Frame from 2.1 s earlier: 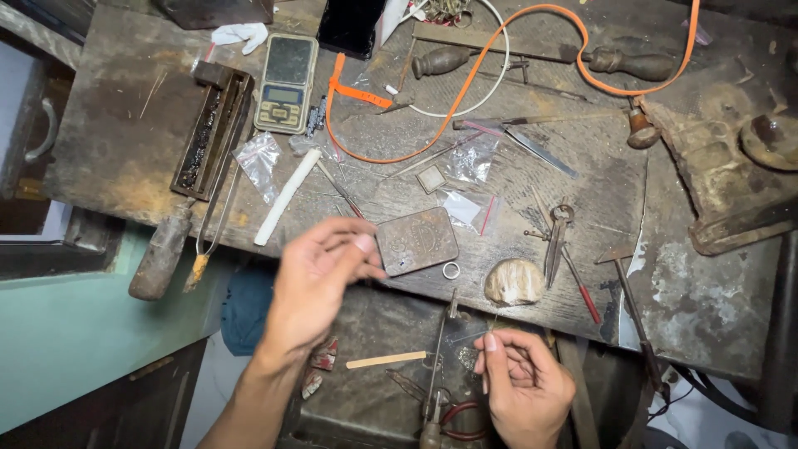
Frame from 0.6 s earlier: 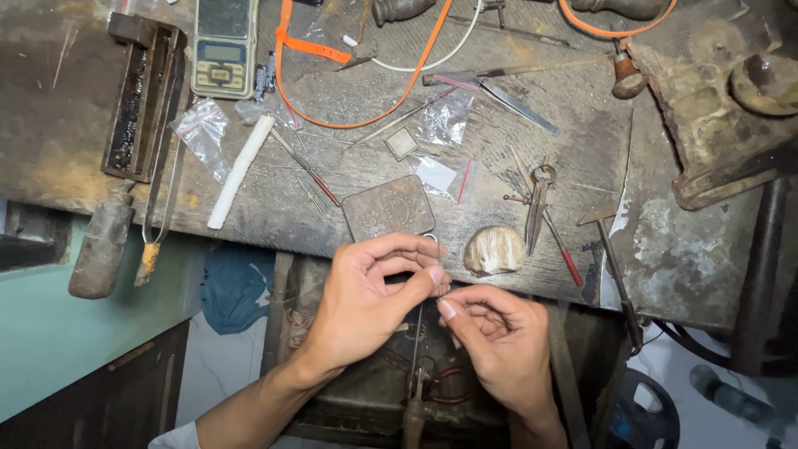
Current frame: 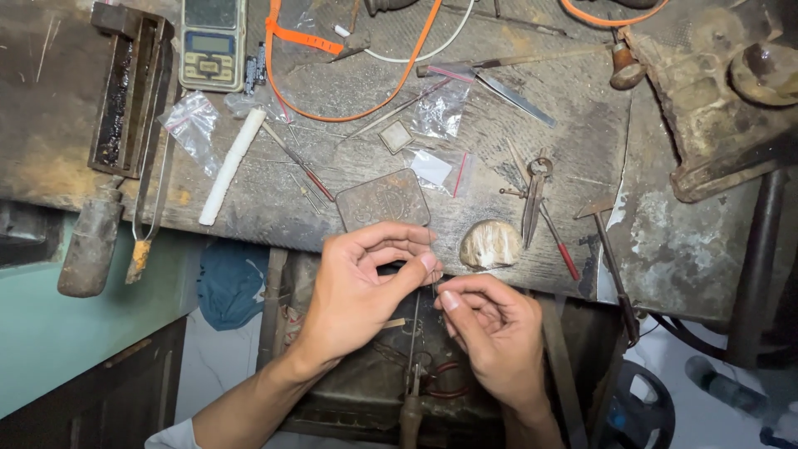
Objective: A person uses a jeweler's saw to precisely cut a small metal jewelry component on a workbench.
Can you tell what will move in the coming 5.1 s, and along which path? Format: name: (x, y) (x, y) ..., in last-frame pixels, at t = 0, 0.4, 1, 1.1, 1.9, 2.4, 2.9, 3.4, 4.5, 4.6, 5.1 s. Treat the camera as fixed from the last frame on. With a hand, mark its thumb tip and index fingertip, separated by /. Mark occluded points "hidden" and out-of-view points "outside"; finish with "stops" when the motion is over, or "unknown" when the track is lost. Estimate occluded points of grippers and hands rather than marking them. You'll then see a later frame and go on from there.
thin saw blade: (435, 282) (437, 284) (438, 286) (438, 286) (437, 285) (441, 282) (437, 281) (441, 285) (436, 296) (436, 302) (427, 313)
left hand: (433, 259)/(437, 242) (438, 266)/(438, 246) (437, 269)/(439, 249) (437, 268)/(441, 250) (434, 266)/(437, 252) (423, 249)/(424, 238) (434, 260)/(434, 246) (435, 266)/(436, 248) (428, 294)/(431, 273) (431, 307)/(435, 288) (426, 326)/(430, 320)
right hand: (445, 296)/(440, 295) (443, 297)/(441, 299) (443, 300)/(443, 301) (443, 300)/(443, 299) (443, 300)/(440, 299) (457, 292)/(449, 290) (444, 297)/(441, 300) (449, 297)/(447, 306) (448, 312)/(446, 316) (441, 318)/(439, 322) (439, 377)/(445, 375)

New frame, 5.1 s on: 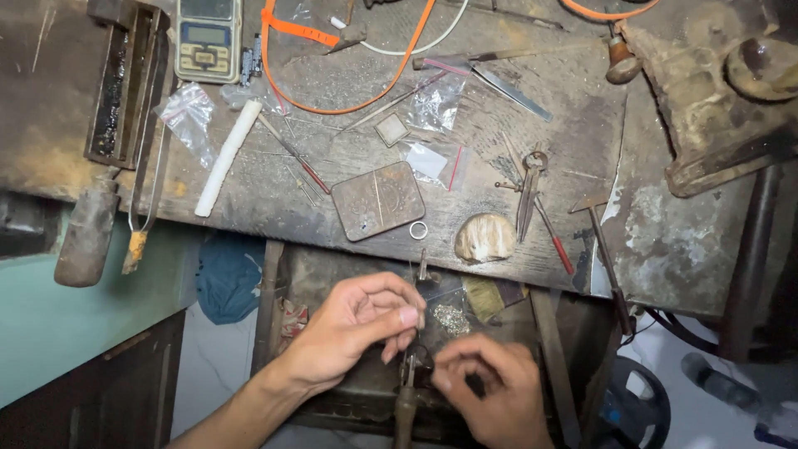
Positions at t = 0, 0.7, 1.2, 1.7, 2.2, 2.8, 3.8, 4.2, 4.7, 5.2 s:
jeweler's saw with wooden handle: (411, 355) (413, 375) (413, 373) stops
thin saw blade: (419, 306) (416, 322) (417, 319) stops
left hand: (418, 318)/(422, 312) (416, 339)/(420, 331) (417, 342)/(420, 337) (418, 345)/(420, 337) (418, 343)/(422, 336) (417, 344)/(421, 335) (418, 343)/(424, 336) (416, 349)/(419, 355) stops
right hand: (431, 370)/(437, 367) (387, 437)/(438, 410) (388, 440)/(437, 406) (428, 379)/(437, 358) (428, 367)/(428, 373) (426, 370)/(427, 366) (427, 368)/(430, 356) (431, 367)/(432, 360) (439, 360)/(431, 364) (428, 360)/(428, 368)

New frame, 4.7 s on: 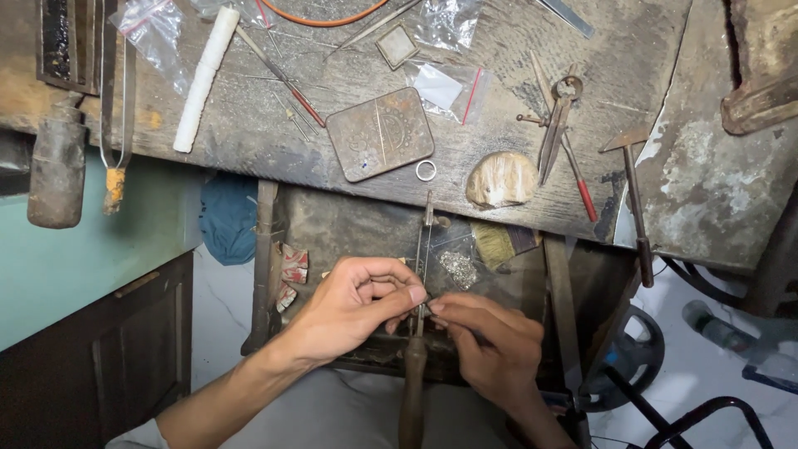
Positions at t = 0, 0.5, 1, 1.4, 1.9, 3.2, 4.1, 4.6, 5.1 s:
jeweler's saw with wooden handle: (419, 318) (419, 317) (417, 314) (412, 304) (405, 291) (405, 279) (404, 275) (392, 312) (382, 299)
thin saw blade: (426, 262) (427, 261) (423, 261) (421, 264) (410, 261) (408, 256) (408, 253) (404, 265) (394, 268)
left hand: (426, 296)/(422, 305) (425, 295)/(421, 301) (422, 310)/(402, 286) (417, 305)/(414, 295) (402, 289)/(404, 296) (401, 285)/(408, 287) (400, 284)/(405, 288) outside/(399, 419) (381, 407)/(356, 415)
right hand: (446, 309)/(437, 313) (434, 309)/(434, 317) (430, 313)/(431, 310) (423, 304)/(421, 303) (412, 297)/(410, 299) (413, 291)/(420, 315) (415, 288)/(419, 312) (415, 301)/(413, 325) (401, 240)/(390, 251)

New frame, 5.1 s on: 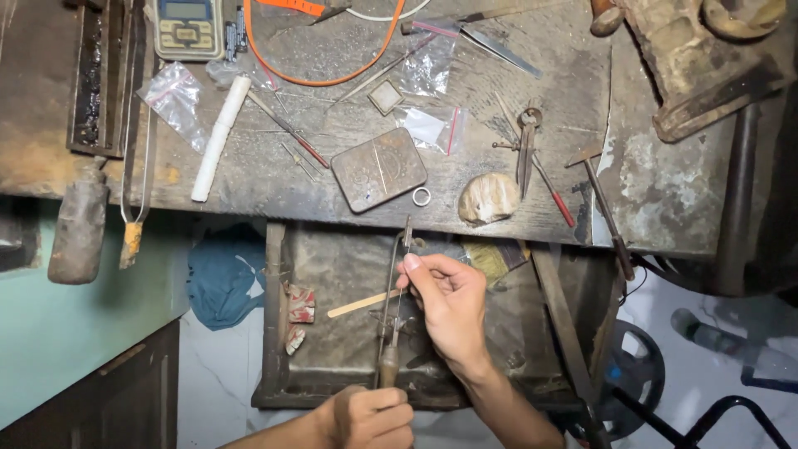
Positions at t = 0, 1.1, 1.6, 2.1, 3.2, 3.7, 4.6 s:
left hand: (406, 426)/(380, 443) (405, 404)/(390, 429) (402, 405)/(388, 427) (403, 402)/(387, 427) (402, 402)/(386, 426) (399, 398)/(379, 424) (404, 404)/(380, 428)
right hand: (406, 259)/(397, 271) (410, 261)/(398, 263) (410, 269)/(399, 260) (402, 266)/(402, 259) (419, 260)/(418, 253) (427, 246)/(422, 236) (419, 252)/(420, 234)

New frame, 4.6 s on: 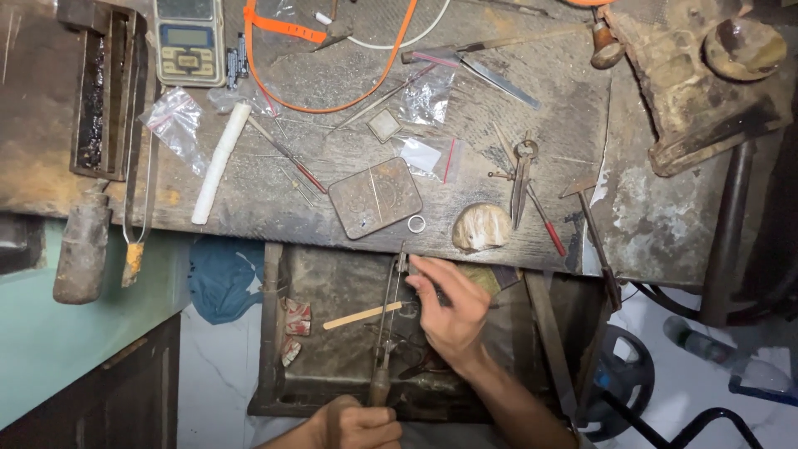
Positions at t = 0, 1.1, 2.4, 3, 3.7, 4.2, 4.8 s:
jeweler's saw with wooden handle: (387, 337) (386, 332) (374, 328) (370, 335) (394, 362) (487, 313) (472, 269)
white wax stick: (219, 163) (219, 163) (219, 163) (219, 163) (219, 163) (219, 163) (391, 276)
left hand: (393, 423)/(370, 444) (371, 425)/(372, 437) (368, 442)/(338, 445) outside outside (224, 209)/(173, 179) (372, 304)/(378, 293)
right hand: (412, 278)/(413, 262) (400, 268)/(406, 260) (405, 262)/(407, 258) (417, 264)/(416, 286) (401, 378)/(394, 401) (442, 390)/(426, 378) (427, 339)/(448, 286)

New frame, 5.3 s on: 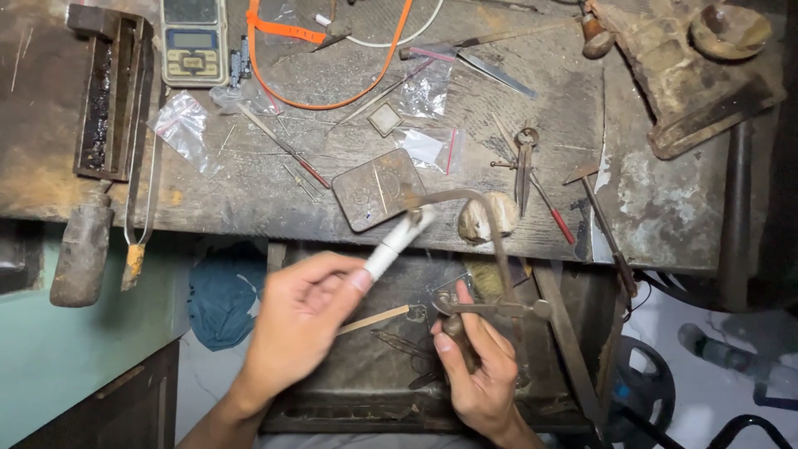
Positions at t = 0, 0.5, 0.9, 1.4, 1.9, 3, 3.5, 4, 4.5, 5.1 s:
jeweler's saw with wooden handle: (484, 272) (548, 264) (556, 267) (536, 251) (532, 243) (521, 248) (519, 248) (526, 248) stops
white wax stick: (384, 254) (198, 160) stops
rectangular steel block: (377, 190) (380, 184) (365, 162) stops
small silver ring: (422, 215) (422, 215) (434, 211) (495, 209) (500, 206) (495, 214) stops
left hand: (361, 279)/(368, 268) (383, 233)/(394, 205) (428, 222)/(450, 198) (514, 209)/(510, 195) (518, 206)/(521, 190) (513, 211)/(513, 207) (506, 216)/(506, 218) stops
right hand: (442, 336)/(462, 287) (498, 329)/(533, 280) (509, 331)/(550, 283) (516, 306)/(533, 276) (524, 297)/(524, 279) (516, 301)/(516, 283) (513, 300)/(515, 284) (519, 302)/(520, 282) (520, 305)/(519, 285) (520, 309)/(519, 288)

